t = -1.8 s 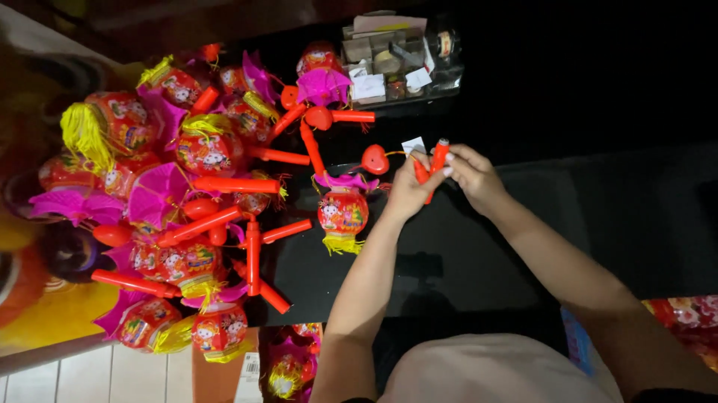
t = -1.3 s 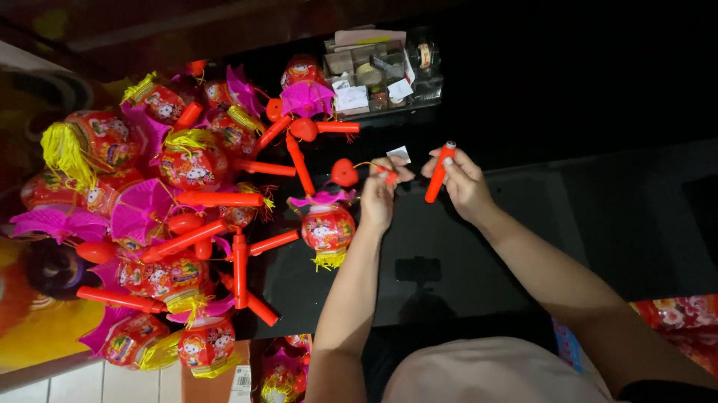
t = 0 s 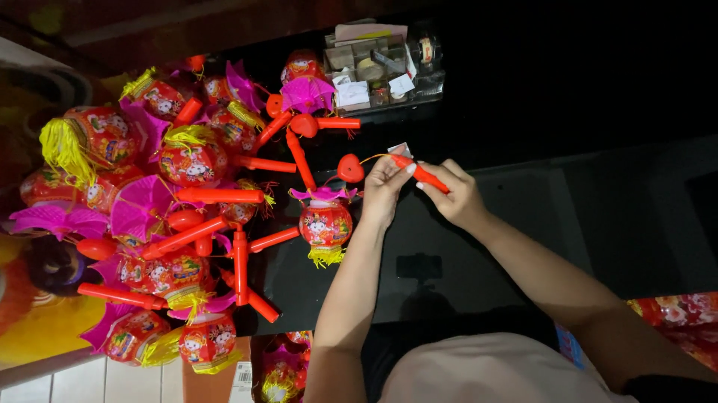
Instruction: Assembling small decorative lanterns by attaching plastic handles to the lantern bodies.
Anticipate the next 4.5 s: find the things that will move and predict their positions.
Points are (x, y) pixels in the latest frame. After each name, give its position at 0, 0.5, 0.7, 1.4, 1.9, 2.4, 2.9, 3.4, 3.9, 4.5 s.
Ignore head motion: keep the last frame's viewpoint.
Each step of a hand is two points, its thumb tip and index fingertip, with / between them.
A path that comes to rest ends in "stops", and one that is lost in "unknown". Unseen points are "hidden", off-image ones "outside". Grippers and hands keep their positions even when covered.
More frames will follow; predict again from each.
red plastic handle tube: (430, 179) (430, 181) (428, 179) (429, 181) (434, 188) (435, 189) (436, 192) (434, 196) (433, 195) (428, 184)
right hand: (421, 182)/(419, 168) (421, 182)/(415, 172) (427, 180)/(422, 167) (425, 180)/(420, 166) (430, 174)/(418, 177) (426, 177)/(411, 174) (433, 172)/(417, 177) (428, 179)/(415, 183) (429, 179)/(416, 186) (419, 188)/(418, 174)

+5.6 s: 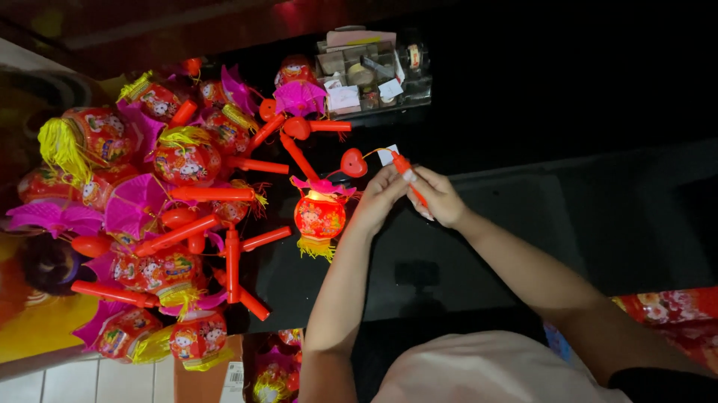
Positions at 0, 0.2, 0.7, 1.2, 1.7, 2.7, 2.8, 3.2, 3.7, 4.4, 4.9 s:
red lantern with pink roof and yellow tassel: (320, 216) (320, 216) (335, 201) (368, 168) (387, 186) (393, 191) (394, 191) (396, 193) (404, 187) (397, 184) (401, 193)
red plastic handle tube: (416, 191) (424, 192) (426, 188) (449, 183) (453, 177) (441, 187) (440, 188) (436, 189) (449, 182) (438, 179) (434, 177)
left hand: (409, 174)/(411, 165) (415, 221)/(402, 182) (362, 201)/(307, 177) (343, 165)/(362, 160) (369, 189)/(376, 169) (381, 188)/(387, 163) (380, 191)/(384, 165) (386, 196)/(385, 167) (413, 215)/(392, 176) (411, 218)/(394, 171) (405, 207)/(387, 165)
right hand: (411, 174)/(400, 183) (417, 173)/(405, 179) (419, 171)/(408, 178) (446, 161)/(430, 168) (452, 149)/(435, 162) (433, 169)/(422, 165) (433, 170)/(423, 167) (430, 174)/(421, 170) (435, 188)/(441, 169) (427, 187)/(428, 172) (426, 198)/(431, 184)

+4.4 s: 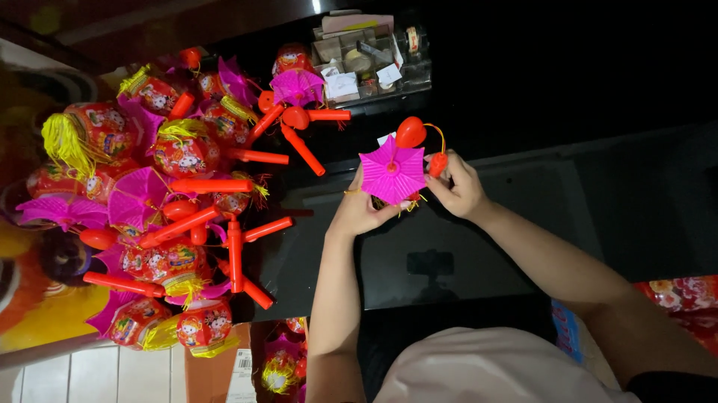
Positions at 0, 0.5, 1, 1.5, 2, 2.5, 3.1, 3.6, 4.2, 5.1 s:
red lantern with pink roof and yellow tassel: (394, 174) (398, 184) (403, 214) (400, 198) (380, 205) (330, 177) stops
red plastic handle tube: (436, 168) (430, 166) (438, 204) (444, 193) (457, 176) (450, 176) (440, 181) (432, 176) (424, 170) (437, 163)
left hand: (409, 208)/(391, 160) (403, 198)/(382, 154) (406, 241)/(406, 225) (386, 197)/(402, 188) (361, 196)/(379, 200) (397, 204)/(385, 206) (416, 163)/(423, 147) (414, 168)/(417, 151) (398, 159)/(400, 146) (401, 161)/(402, 149)
right hand: (425, 176)/(426, 161) (423, 188)/(427, 173) (432, 223)/(428, 225) (441, 181)/(437, 173) (450, 162)/(432, 161) (443, 152)/(428, 167) (431, 170)/(416, 170) (427, 179)/(420, 186) (433, 172)/(432, 181) (442, 164)/(446, 170)

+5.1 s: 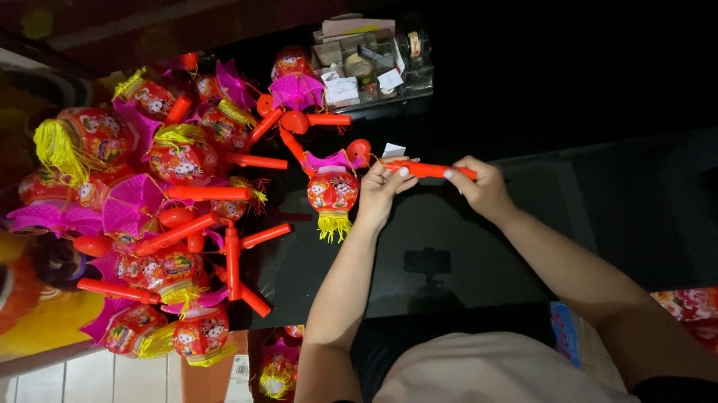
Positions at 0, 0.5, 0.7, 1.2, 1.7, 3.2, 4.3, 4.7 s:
red plastic handle tube: (442, 171) (440, 169) (441, 171) (442, 170) (443, 170) (441, 174) (426, 197) (425, 219)
left hand: (405, 169)/(406, 157) (402, 166)/(402, 155) (404, 166)/(404, 154) (402, 167)/(402, 156) (404, 168)/(404, 157) (404, 165)/(405, 167) (384, 157)/(402, 162) (385, 161)/(406, 162)
right hand: (446, 172)/(450, 178) (452, 167)/(448, 168) (447, 170)/(448, 176) (450, 172)/(450, 163) (444, 174)/(450, 164) (441, 180)/(445, 167) (427, 206)/(426, 196) (426, 234)/(419, 216)

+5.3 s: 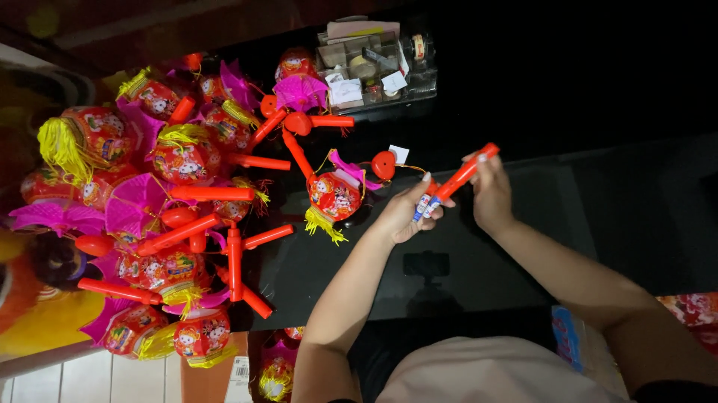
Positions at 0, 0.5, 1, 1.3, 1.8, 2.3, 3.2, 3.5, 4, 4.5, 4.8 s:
red plastic handle tube: (467, 171) (451, 179) (430, 194) (430, 187) (432, 173) (435, 173) (433, 182) (435, 182) stops
pair of blue and white batteries: (426, 207) (415, 195) (423, 200) (423, 191) (422, 177) (416, 176) hidden hidden (423, 184) stops
left hand: (429, 172)/(443, 187) (401, 171)/(420, 169) (404, 172)/(423, 169) (409, 168)/(424, 163) (390, 157)/(394, 152) (400, 154)/(397, 150) (401, 159)/(403, 152) (405, 162)/(406, 153) (405, 163)/(405, 148) stops
right hand: (480, 156)/(465, 158) (426, 201)/(437, 170) (417, 206)/(419, 178) (422, 193)/(422, 174) (421, 184)/(429, 159) (419, 179)/(428, 162) (433, 188)/(432, 186) (437, 187)/(438, 179) (438, 191)/(447, 177) (440, 192)/(452, 180) (443, 187)/(451, 191)

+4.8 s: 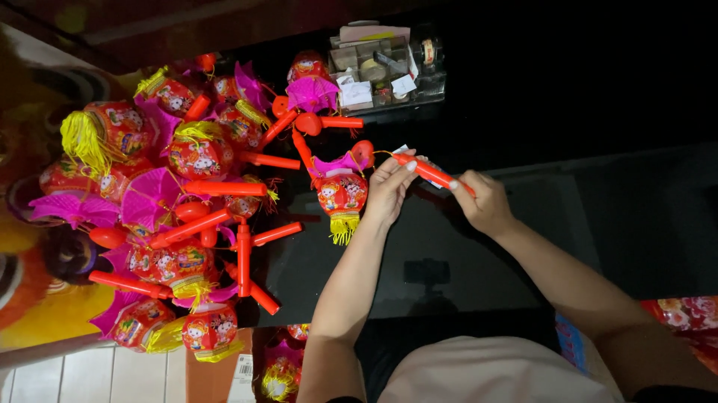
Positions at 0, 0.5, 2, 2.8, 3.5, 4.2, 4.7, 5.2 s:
red lantern with pink roof and yellow tassel: (342, 193) (342, 193) (342, 193) (394, 232) (285, 367) (280, 374) hidden hidden
red plastic handle tube: (445, 180) (447, 181) (442, 185) (438, 229) outside (286, 377) hidden hidden
left hand: (416, 165)/(414, 149) (415, 164)/(415, 150) (421, 167)/(420, 152) (439, 258)/(440, 223) outside (272, 355)/(251, 357) (351, 192)/(333, 183) (322, 116)/(314, 103)
right hand: (450, 186)/(457, 190) (451, 185)/(461, 187) (433, 197)/(444, 184) (447, 192)/(459, 173) (294, 354)/(293, 335) (316, 353)/(310, 350) (381, 226)/(375, 222) (376, 221)/(371, 217)

